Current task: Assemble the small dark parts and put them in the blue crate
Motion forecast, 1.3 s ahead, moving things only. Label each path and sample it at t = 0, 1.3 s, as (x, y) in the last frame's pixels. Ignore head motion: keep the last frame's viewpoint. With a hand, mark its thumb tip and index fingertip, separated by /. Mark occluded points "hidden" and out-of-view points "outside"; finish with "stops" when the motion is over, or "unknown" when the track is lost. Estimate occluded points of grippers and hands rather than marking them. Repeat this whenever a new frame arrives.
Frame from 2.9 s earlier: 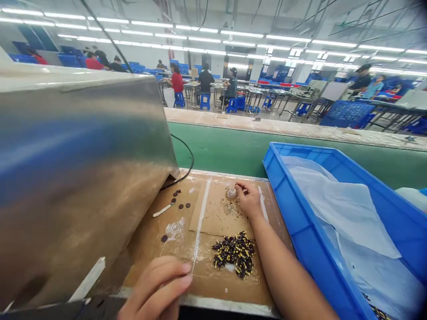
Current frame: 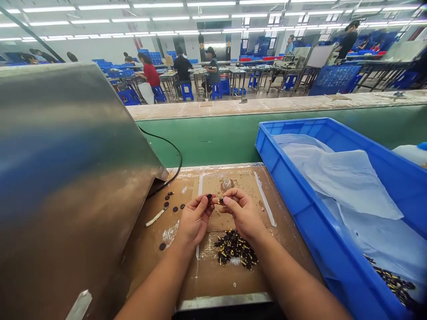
small black and yellow part: (222, 202) (213, 201)
right hand: (224, 198)/(224, 197) (216, 206)/(212, 200)

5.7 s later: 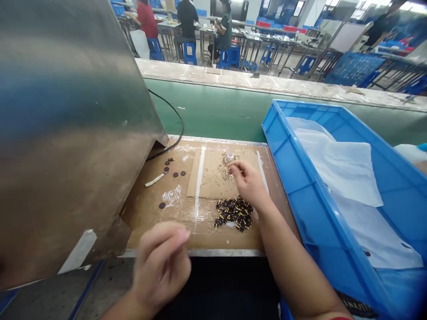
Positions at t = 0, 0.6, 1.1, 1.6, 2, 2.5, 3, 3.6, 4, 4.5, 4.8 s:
small dark round disc: hidden (208, 160) (209, 160) (209, 161) (209, 161) (209, 161) (209, 161) (216, 163) (218, 163) (221, 164) (222, 164)
small black and yellow part: (229, 170) (235, 150) (236, 149) (234, 149) (232, 150) (232, 150) (233, 151) (234, 161) (229, 164) stops
left hand: (187, 228)/(192, 222) (212, 162)/(211, 157) (212, 163)/(212, 157) (212, 163)/(212, 158) (212, 163)/(212, 158) (212, 163)/(212, 157) (212, 162)/(212, 157) (217, 165)/(216, 159) (219, 166)/(217, 159) (222, 168)/(220, 163) (222, 167)/(220, 162)
right hand: (233, 167)/(229, 169) (239, 149)/(238, 146) (239, 149)/(236, 147) (237, 150)/(234, 147) (235, 151)/(231, 149) (235, 151)/(231, 148) (236, 151)/(232, 149) (239, 158)/(237, 157) (233, 161)/(231, 161) stops

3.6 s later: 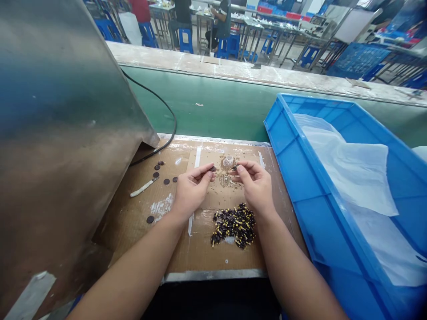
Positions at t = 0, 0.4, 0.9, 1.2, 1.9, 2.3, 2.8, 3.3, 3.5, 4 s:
small black and yellow part: (234, 168) (228, 173) (227, 175) (229, 174) (225, 174) (222, 172) (219, 173) stops
left hand: (214, 172)/(213, 165) (216, 173)/(214, 165) (220, 176)/(218, 170) (220, 175)/(217, 169) (220, 175)/(217, 170) (211, 171)/(209, 169) (215, 173)/(212, 171) (217, 175)/(215, 172) stops
right hand: (240, 165)/(238, 163) (233, 169)/(231, 168) (232, 171)/(230, 171) (234, 171)/(232, 172) (229, 175)/(226, 171) (226, 178)/(225, 173) (223, 179)/(222, 175) stops

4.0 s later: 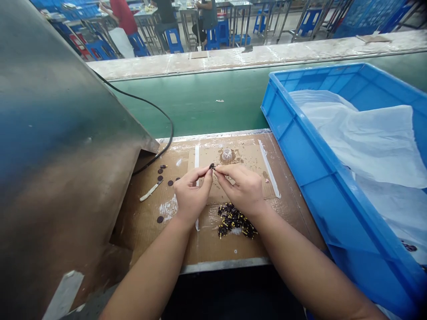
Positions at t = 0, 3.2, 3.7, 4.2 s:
right hand: (220, 175)/(213, 172) outside (212, 212)/(222, 207) (232, 150)/(232, 147)

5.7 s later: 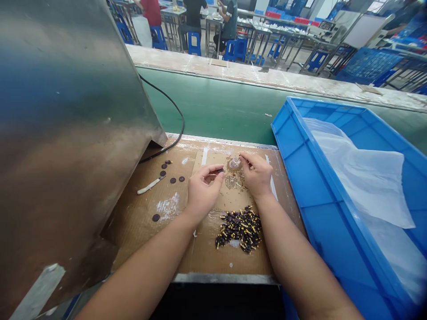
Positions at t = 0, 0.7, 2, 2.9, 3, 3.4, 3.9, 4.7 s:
small black and yellow part: (240, 156) (234, 174) (234, 173) (228, 174) stops
left hand: (224, 173)/(223, 167) (227, 178)/(226, 169) (216, 169)/(215, 169) (218, 172)/(215, 169) (218, 171)/(215, 169) (222, 173)/(218, 170) (224, 176)/(222, 169) (223, 178)/(225, 172)
right hand: (243, 158)/(239, 154) (236, 172)/(236, 171) (238, 174)/(236, 172) (231, 179)/(229, 173) (231, 178)/(229, 173) (232, 178)/(230, 172) (232, 177)/(230, 172) (234, 182)/(229, 178)

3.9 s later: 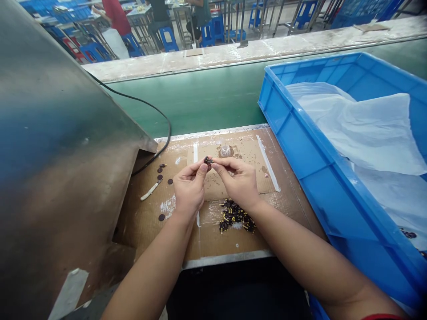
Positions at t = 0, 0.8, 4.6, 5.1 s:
small black and yellow part: hidden hidden (219, 203) (225, 155)
left hand: (208, 166)/(205, 160) (207, 168)/(208, 162) outside unknown
right hand: (214, 166)/(211, 161) (217, 169)/(211, 167) (222, 205)/(223, 206) (224, 160)/(227, 154)

